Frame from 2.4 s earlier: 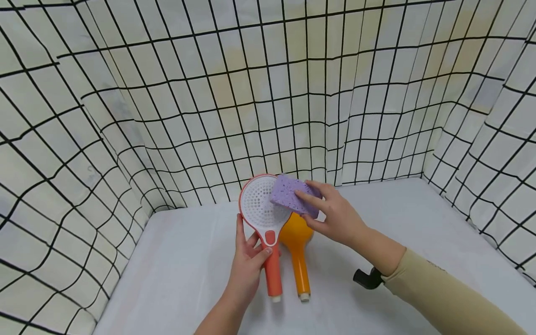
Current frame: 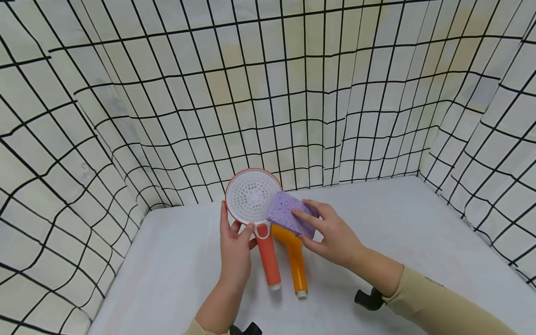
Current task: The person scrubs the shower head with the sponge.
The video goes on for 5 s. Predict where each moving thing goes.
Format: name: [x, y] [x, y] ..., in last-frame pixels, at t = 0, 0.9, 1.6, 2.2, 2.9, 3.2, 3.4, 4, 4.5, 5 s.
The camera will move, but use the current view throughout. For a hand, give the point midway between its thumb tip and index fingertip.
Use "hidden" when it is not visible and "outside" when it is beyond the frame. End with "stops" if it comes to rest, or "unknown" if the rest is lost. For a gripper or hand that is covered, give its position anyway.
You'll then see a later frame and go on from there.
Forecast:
coral-red shower head with white face: [258, 214] [253, 204] [258, 207] [259, 207] [248, 206] [248, 206] [251, 208] [244, 203] [245, 206] [249, 208]
purple sponge: [291, 215] [289, 248] [284, 221] [282, 231] [290, 263] [295, 224] [290, 218] [289, 251] [298, 254] [294, 240]
left hand: [228, 210] [222, 201] [231, 205] [230, 205] [217, 203] [216, 204] [219, 204] [213, 200] [219, 203] [225, 205]
right hand: [285, 225] [285, 258] [280, 232] [276, 240] [286, 268] [289, 230] [283, 224] [283, 255] [291, 258] [289, 246]

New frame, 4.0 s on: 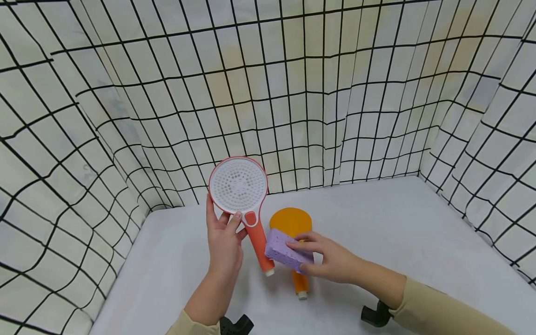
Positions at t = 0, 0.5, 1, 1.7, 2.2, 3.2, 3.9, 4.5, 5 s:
coral-red shower head with white face: [245, 204] [245, 207] [249, 209] [255, 210] [258, 214] [242, 214] [237, 218] [237, 211] [244, 215]
purple sponge: [289, 251] [298, 254] [295, 241] [285, 241] [276, 247] [297, 251] [304, 238] [306, 235] [306, 233]
left hand: [214, 201] [219, 204] [225, 206] [227, 202] [232, 203] [219, 210] [211, 210] [223, 211] [229, 213]
right hand: [283, 255] [292, 258] [289, 246] [279, 251] [272, 255] [294, 258] [298, 244] [299, 241] [300, 239]

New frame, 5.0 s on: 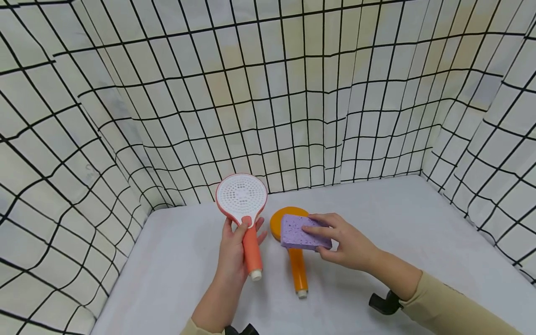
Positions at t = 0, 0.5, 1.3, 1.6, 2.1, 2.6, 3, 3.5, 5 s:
coral-red shower head with white face: [245, 214] [243, 216] [242, 208] [246, 206] [239, 205] [240, 208] [237, 204] [237, 205] [233, 238]
purple sponge: [306, 233] [307, 233] [316, 230] [317, 230] [320, 227] [322, 226] [322, 226] [325, 224] [340, 221]
left hand: [229, 213] [227, 216] [228, 214] [229, 214] [223, 218] [227, 218] [226, 216] [226, 220] [220, 249]
right hand: [299, 238] [301, 238] [308, 235] [310, 236] [314, 233] [315, 231] [316, 231] [319, 230] [333, 228]

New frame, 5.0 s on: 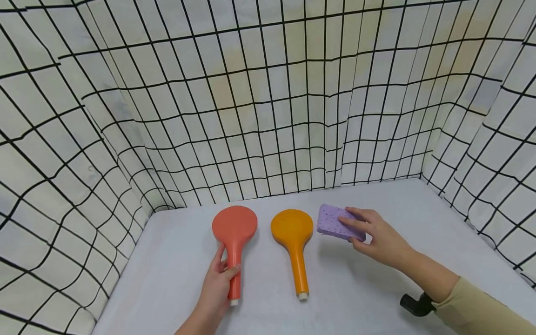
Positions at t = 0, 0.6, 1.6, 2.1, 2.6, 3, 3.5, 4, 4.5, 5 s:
orange shower head: [295, 242] [295, 242] [295, 242] [295, 242] [294, 242] [294, 242] [296, 238] [292, 234] [284, 224] [286, 222]
purple sponge: [341, 223] [341, 224] [343, 225] [342, 226] [340, 227] [342, 228] [343, 227] [342, 225] [339, 217] [332, 207]
left hand: [221, 251] [226, 257] [235, 249] [275, 258] [287, 258] [286, 258] [286, 248] [282, 249] [274, 244] [275, 247]
right hand: [334, 230] [334, 231] [337, 232] [335, 232] [333, 234] [335, 234] [336, 233] [335, 232] [333, 224] [326, 214]

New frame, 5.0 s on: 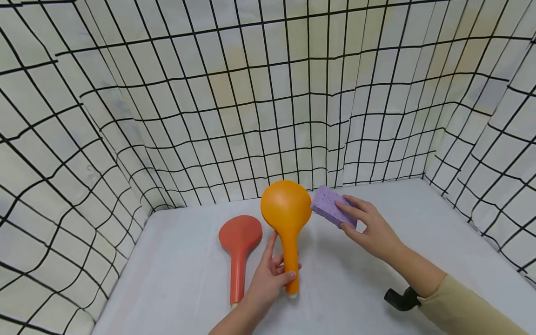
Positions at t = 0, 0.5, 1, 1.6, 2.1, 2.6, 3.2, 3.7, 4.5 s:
orange shower head: [288, 223] [294, 226] [295, 230] [284, 209] [288, 221] [285, 220] [281, 216] [289, 219] [292, 227]
purple sponge: [334, 207] [313, 190] [300, 195] [300, 230] [313, 190] [312, 194] [308, 231] [316, 182] [298, 206]
right hand: [328, 215] [306, 198] [293, 204] [295, 241] [307, 199] [305, 204] [302, 242] [310, 187] [290, 216]

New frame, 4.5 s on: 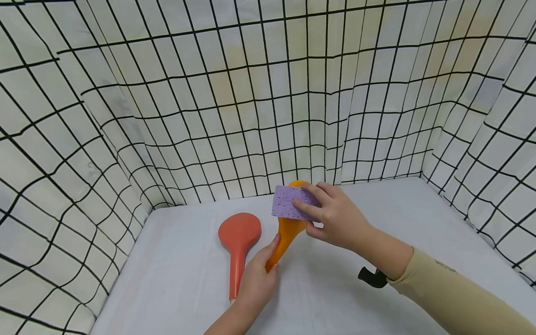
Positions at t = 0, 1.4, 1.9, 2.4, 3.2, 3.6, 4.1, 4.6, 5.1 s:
orange shower head: [291, 224] [290, 219] [279, 214] [272, 210] [271, 202] [271, 208] [262, 205] [258, 212] [262, 218]
purple sponge: [296, 203] [324, 189] [319, 201] [312, 212] [298, 236] [307, 229] [316, 227] stops
left hand: [269, 247] [265, 248] [260, 244] [258, 237] [260, 230] [259, 238] [252, 222] [246, 219] [247, 219]
right hand: [289, 212] [318, 187] [312, 204] [304, 215] [292, 237] [301, 230] [309, 229] [314, 225] [313, 226]

